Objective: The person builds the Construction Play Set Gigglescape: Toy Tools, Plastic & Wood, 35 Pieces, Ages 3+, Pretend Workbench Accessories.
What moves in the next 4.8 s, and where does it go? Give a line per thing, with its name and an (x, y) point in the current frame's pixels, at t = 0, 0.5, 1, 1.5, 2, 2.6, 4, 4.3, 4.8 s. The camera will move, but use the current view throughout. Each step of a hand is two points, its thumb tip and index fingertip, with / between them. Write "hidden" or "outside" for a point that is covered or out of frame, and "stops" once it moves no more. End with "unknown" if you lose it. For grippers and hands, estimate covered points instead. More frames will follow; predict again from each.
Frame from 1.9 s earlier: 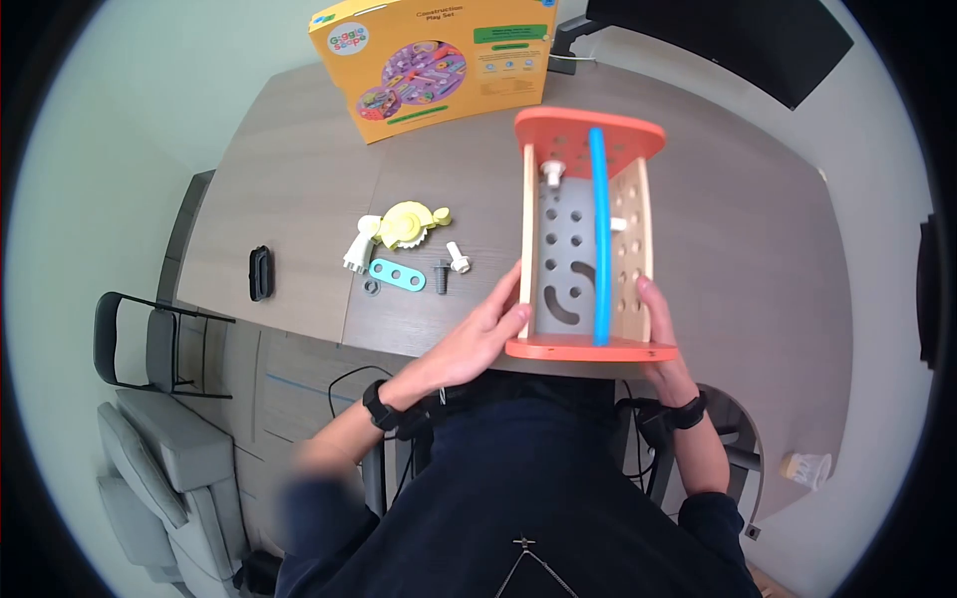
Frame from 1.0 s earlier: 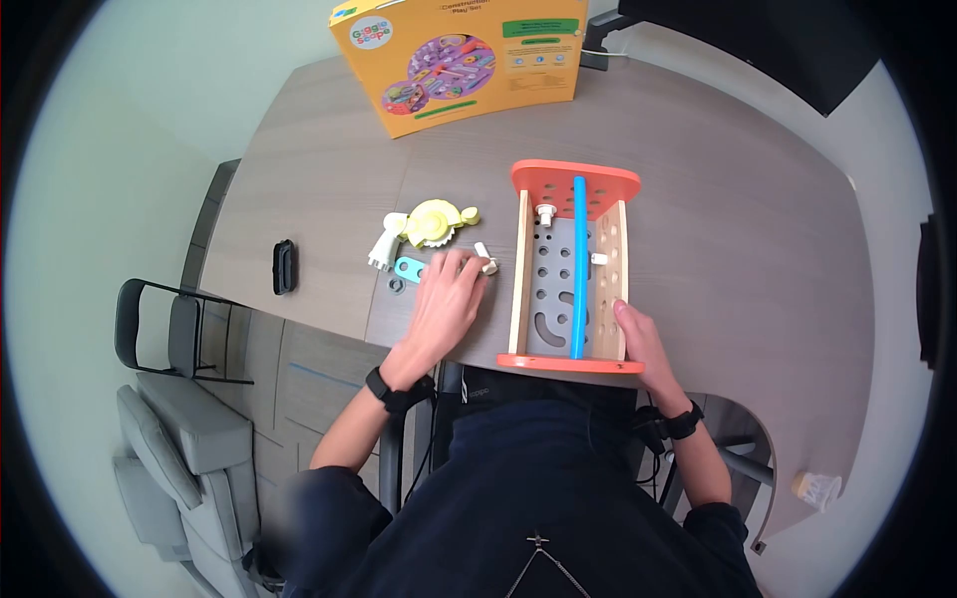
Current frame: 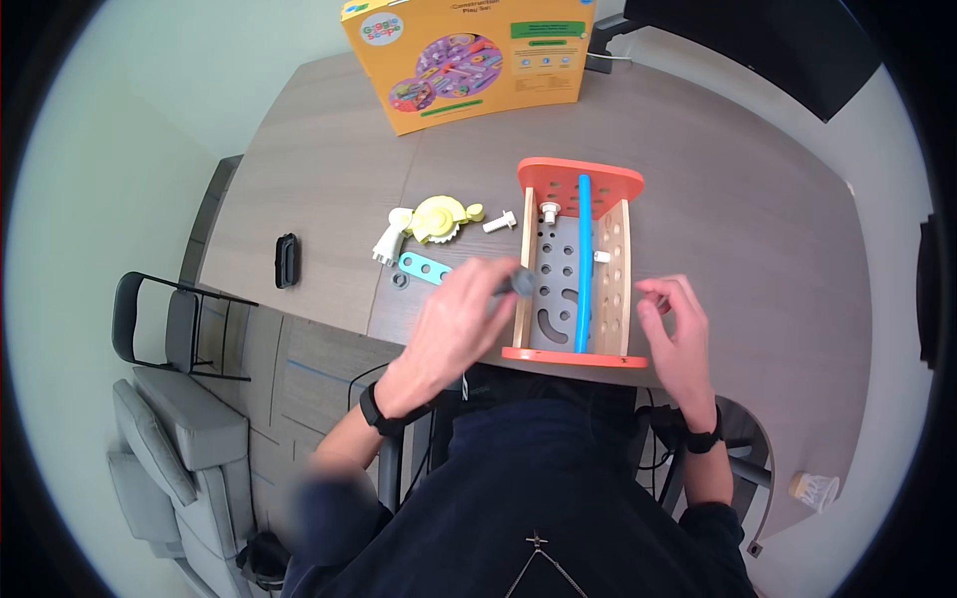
gray toy bolt: (513, 284) (582, 329) (628, 315) (643, 311) (626, 310) (617, 311) stops
gray toy nut: (399, 280) (400, 281) (400, 282) (535, 282) (574, 290) (611, 298) (608, 295) stops
left hand: (509, 302)/(513, 266) (456, 300)/(446, 276) (404, 288)/(394, 277) (517, 293)/(521, 269) (548, 292)/(557, 279) (598, 310)/(594, 291) stops
right hand: (639, 306)/(639, 285) (602, 345)/(603, 312) (643, 328)/(646, 305) (656, 321)/(658, 307) (643, 316)/(638, 306) (636, 316)/(629, 304) (633, 306)/(628, 298) (624, 301)/(618, 305) (623, 303)/(621, 299)

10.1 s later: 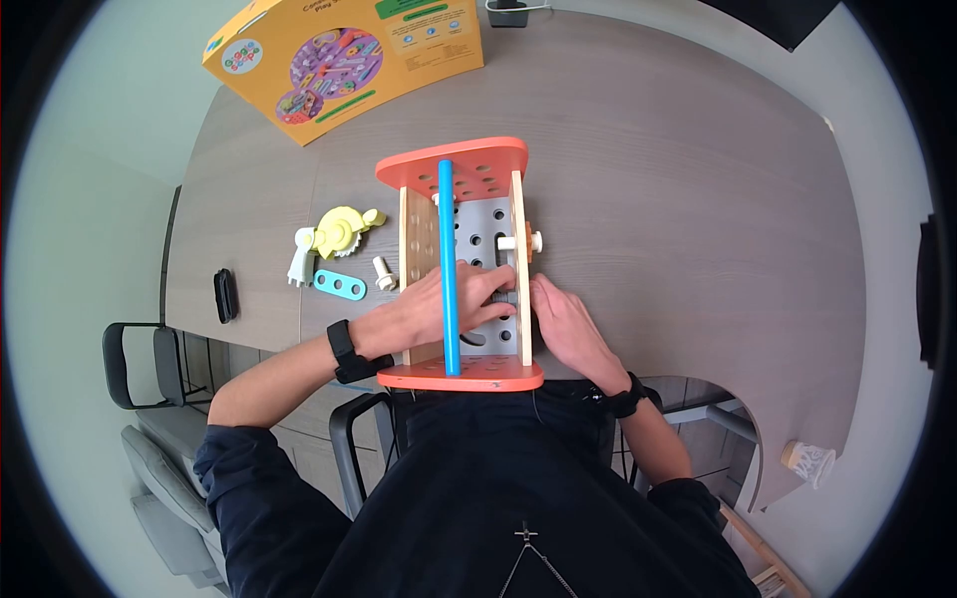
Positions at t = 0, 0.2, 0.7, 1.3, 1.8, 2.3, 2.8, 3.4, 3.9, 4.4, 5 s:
wooden toy toolbox workbench: (464, 269) (464, 269) (465, 258) (523, 217) (510, 247) (466, 248) (454, 256) stops
gray toy bolt: hidden hidden hidden hidden (546, 313) (492, 321) hidden hidden hidden hidden hidden
white toy bolt: (383, 274) (383, 274) (383, 274) (383, 274) (383, 274) (370, 263) (322, 241) (436, 252) (546, 267) (540, 274) (543, 266)
left hand: (512, 311)/(502, 290) (511, 310)/(502, 288) (491, 307)/(495, 278) (335, 257)/(376, 225) (376, 295)/(396, 263) (379, 297)/(374, 273) (332, 254)/(324, 239) (562, 271)/(536, 261) (553, 298)/(537, 232) (546, 287)/(546, 200) (538, 277)/(543, 177)
right hand: (532, 283)/(530, 295) (534, 286)/(528, 294) (512, 313)/(527, 260) (594, 284)/(550, 250) (566, 304)/(520, 291) (520, 307)/(467, 304) (516, 328)/(473, 310) (590, 281)/(550, 271) (560, 281)/(552, 253) (546, 289)/(540, 261) (545, 270)/(552, 248)

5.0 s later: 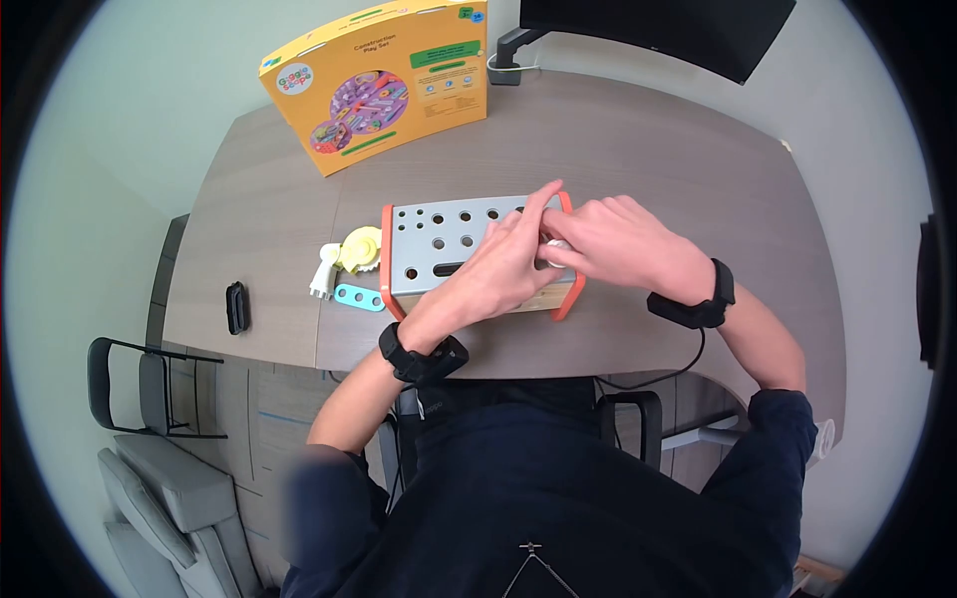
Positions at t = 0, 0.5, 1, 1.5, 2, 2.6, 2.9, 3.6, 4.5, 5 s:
left hand: (552, 262)/(555, 182) (555, 268)/(554, 212) (554, 276)/(551, 232) (556, 281)/(550, 218) (551, 273)/(545, 210) (553, 273)/(548, 227) (548, 273)/(549, 213) (548, 275)/(553, 197) (546, 286)/(552, 205) (548, 277)/(552, 212)
right hand: (560, 249)/(562, 237) (561, 253)/(565, 239) (555, 254)/(562, 238) (558, 251)/(569, 242) (559, 258)/(569, 246) (559, 253)/(572, 242) (548, 259)/(561, 243) (563, 259)/(580, 251) (550, 266)/(557, 249) (547, 258)/(562, 241)

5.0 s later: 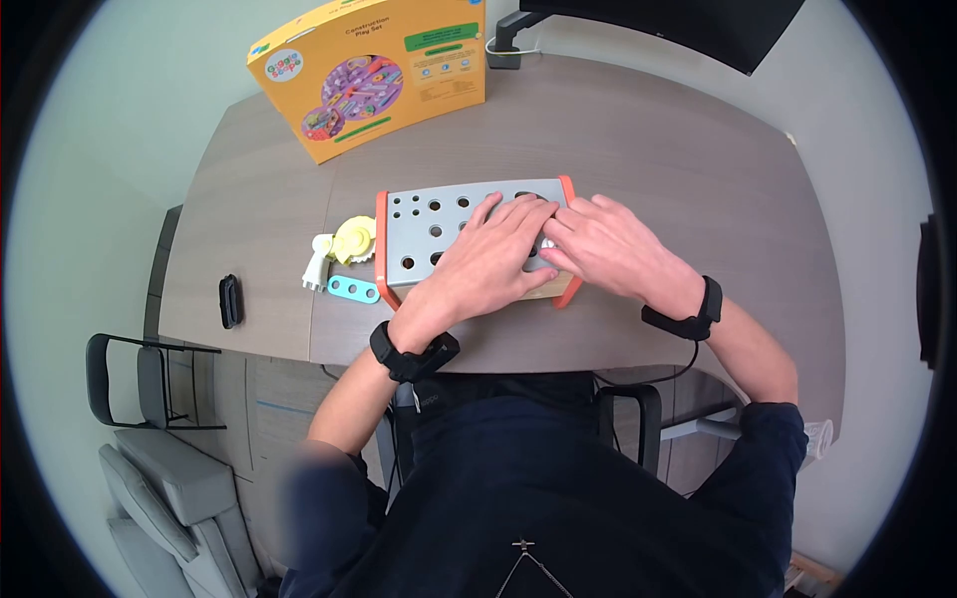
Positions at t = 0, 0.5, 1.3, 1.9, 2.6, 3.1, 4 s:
yellow toy circular saw: (350, 241) (350, 241) (341, 203) (389, 169) (405, 213) stops
teal three-hole strip: (353, 289) (353, 289) (353, 289) (353, 289) (353, 289) (353, 289) (389, 260)
left hand: (548, 271)/(553, 203) (544, 262)/(553, 202) (332, 234)/(319, 216) (396, 182)/(373, 138) (408, 200)/(382, 152) (371, 232)/(354, 173) (368, 277)/(350, 222)
right hand: (547, 252)/(563, 234) (552, 250)/(565, 231) (541, 233)/(540, 205) (399, 97)/(415, 127) (330, 134)/(359, 191) (373, 111)/(375, 140) (446, 289)/(452, 243)

